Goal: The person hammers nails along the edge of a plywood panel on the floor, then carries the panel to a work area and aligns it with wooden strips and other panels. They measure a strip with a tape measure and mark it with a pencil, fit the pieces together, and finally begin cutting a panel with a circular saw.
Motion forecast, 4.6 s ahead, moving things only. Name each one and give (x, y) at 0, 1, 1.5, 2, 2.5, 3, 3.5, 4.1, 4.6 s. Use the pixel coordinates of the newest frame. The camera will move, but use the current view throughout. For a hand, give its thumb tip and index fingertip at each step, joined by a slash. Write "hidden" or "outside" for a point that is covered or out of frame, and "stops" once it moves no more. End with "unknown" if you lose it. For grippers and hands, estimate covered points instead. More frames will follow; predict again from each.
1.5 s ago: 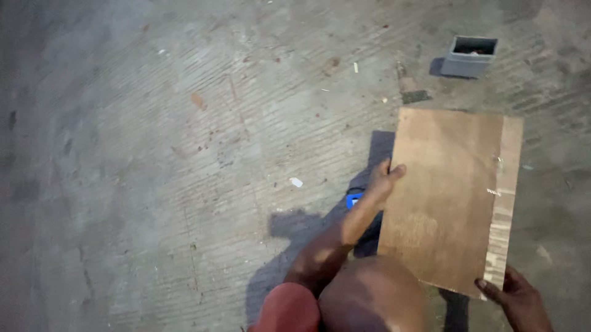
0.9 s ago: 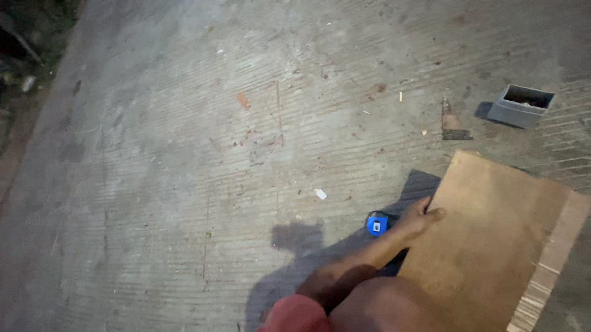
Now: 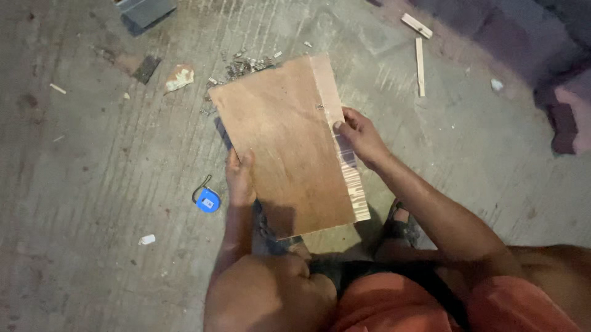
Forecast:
plywood panel with wooden edge strip: (288, 146) (359, 125) (362, 115) (365, 105) (368, 93) (352, 114) (354, 111) (355, 114) (367, 110)
left hand: (251, 155)/(247, 141) (324, 188)/(325, 173) (375, 219)/(394, 197) (281, 140)/(277, 127) (280, 109)/(286, 103) (290, 123)/(284, 98) (291, 127)/(287, 105) (293, 139)/(289, 108) (279, 135)/(274, 116)
right hand: (338, 125)/(333, 115) (342, 83)/(341, 80) unknown

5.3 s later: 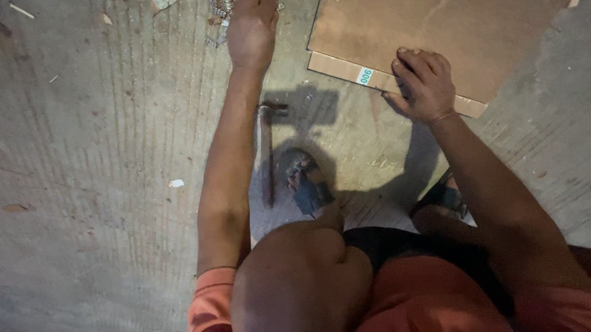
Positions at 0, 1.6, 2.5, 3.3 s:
plywood panel with wooden edge strip: (434, 33) (424, 43) (418, 83) (452, 89)
small metal nail: hidden hidden (289, 43) (379, 71)
left hand: (276, 15)/(274, 2) (278, 4)/outside (294, 46)/(288, 43) (370, 75)/(375, 66)
right hand: (384, 94)/(394, 60) (450, 49)/outside (375, 143)/(386, 113) (398, 88)/(403, 74)

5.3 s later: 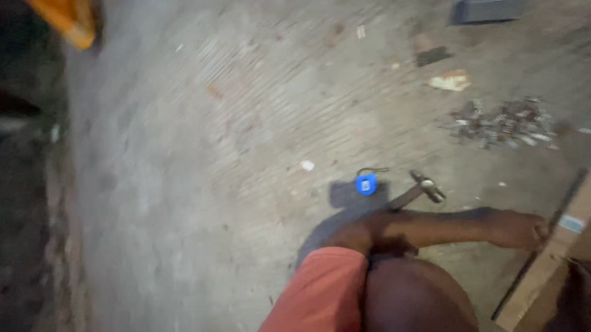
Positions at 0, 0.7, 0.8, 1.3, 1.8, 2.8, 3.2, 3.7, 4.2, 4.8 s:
plywood panel with wooden edge strip: hidden outside outside outside outside outside outside outside outside (586, 299)
wooden-handled hammer: (403, 200) (403, 200) (398, 215) (397, 216) (453, 244) (514, 263) (510, 264) (491, 258) (484, 245) (511, 221)
small metal nail: hidden hidden hidden (567, 281) (558, 278) (559, 277) (554, 274) (554, 274) (554, 274) hidden
left hand: (578, 262)/(575, 233) (407, 218)/(410, 196) (388, 222)/(398, 206) (374, 229)/(379, 222) (414, 257)/(416, 243) (459, 255)/(462, 239) (458, 261)/(466, 245) (454, 258)/(459, 244) (445, 245)/(446, 235) (480, 222)/(463, 226)

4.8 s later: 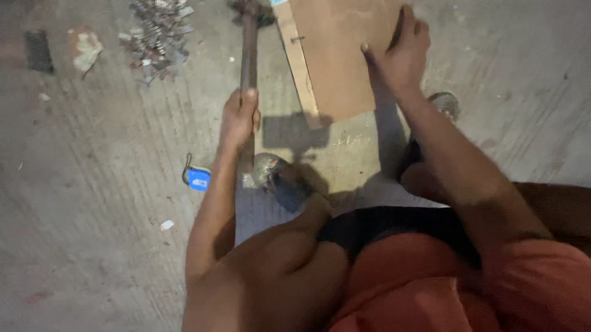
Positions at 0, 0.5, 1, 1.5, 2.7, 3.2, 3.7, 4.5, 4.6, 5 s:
plywood panel with wooden edge strip: (340, 41) (314, 36) (316, 26) (316, 26) (316, 26) (316, 26) (312, 40) (307, 38) stops
wooden-handled hammer: (248, 69) (230, 64) (249, 61) (255, 55) (254, 63) (209, 76) (215, 69) outside outside outside
left hand: (252, 89)/(256, 102) (241, 92)/(241, 94) (254, 101)/(249, 92) (256, 97)/(251, 86) (251, 103)/(241, 93) (240, 113)/(228, 110) (239, 100)/(231, 101) outside outside outside
right hand: (365, 51)/(406, 8) (297, 104)/(299, 66) (276, 104)/(261, 74) (275, 101)/(264, 75) (274, 107)/(258, 73) (278, 88)/(261, 61) outside (319, 0)/outside outside outside

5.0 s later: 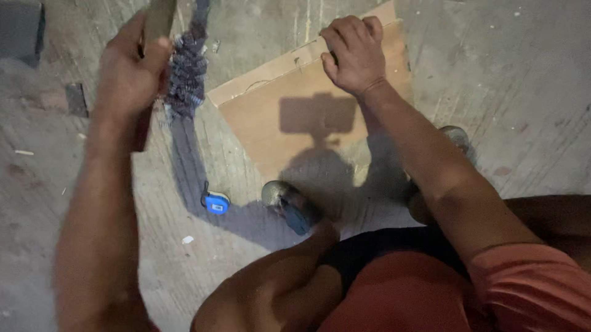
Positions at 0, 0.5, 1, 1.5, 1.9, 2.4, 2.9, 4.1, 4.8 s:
plywood panel with wooden edge strip: (316, 94) (320, 100) (321, 103) (322, 104) (319, 104) (322, 97) (317, 101) (321, 110) (323, 110)
wooden-handled hammer: (159, 32) (213, 74) (275, 131) (286, 126) (198, 314) (152, 311) (138, 291) (286, 137) (236, 185)
left hand: (178, 48)/(163, 23) (214, 97)/(197, 70) (277, 167)/(269, 155) (281, 157)/(277, 149) (251, 216)/(240, 190) (226, 225)/(210, 227) (220, 206)/(212, 179) (279, 173)/(270, 160) (250, 203)/(261, 212)
right hand: (329, 54)/(329, 35) (330, 58)/(327, 42) (330, 57)/(327, 45) (331, 54)/(328, 44) (332, 55)/(326, 44) (331, 55)/(325, 41) (327, 53)/(323, 41) (336, 62)/(329, 47) (319, 113)/(317, 71)

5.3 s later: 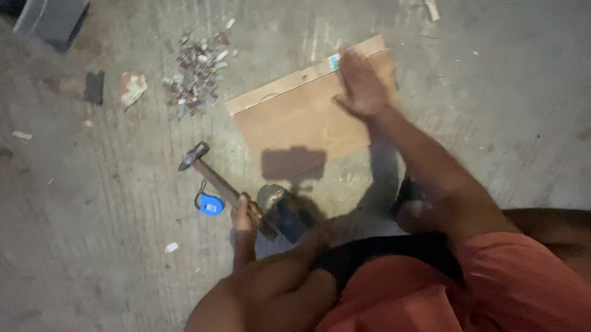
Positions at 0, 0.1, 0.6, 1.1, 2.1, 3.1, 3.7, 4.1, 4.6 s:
plywood panel with wooden edge strip: (316, 106) (315, 106) (316, 110) (319, 111) (318, 115) (319, 119) (320, 120) (323, 107) (332, 54)
left hand: (243, 195)/(251, 205) (246, 195)/(251, 200) (250, 196)/(250, 196) (252, 198)/(247, 198) (260, 167)/(257, 158) (251, 141)/(243, 125) (255, 162)/(249, 149) (252, 172)/(247, 164) (261, 201)/(247, 182)
right hand: (333, 101)/(340, 62) (344, 93)/(355, 54) (347, 92)/(361, 54) (340, 101)/(354, 66) (365, 80)/(382, 54) (369, 84)/(388, 56) (377, 76)/(389, 56) (392, 37)/(386, 50) outside

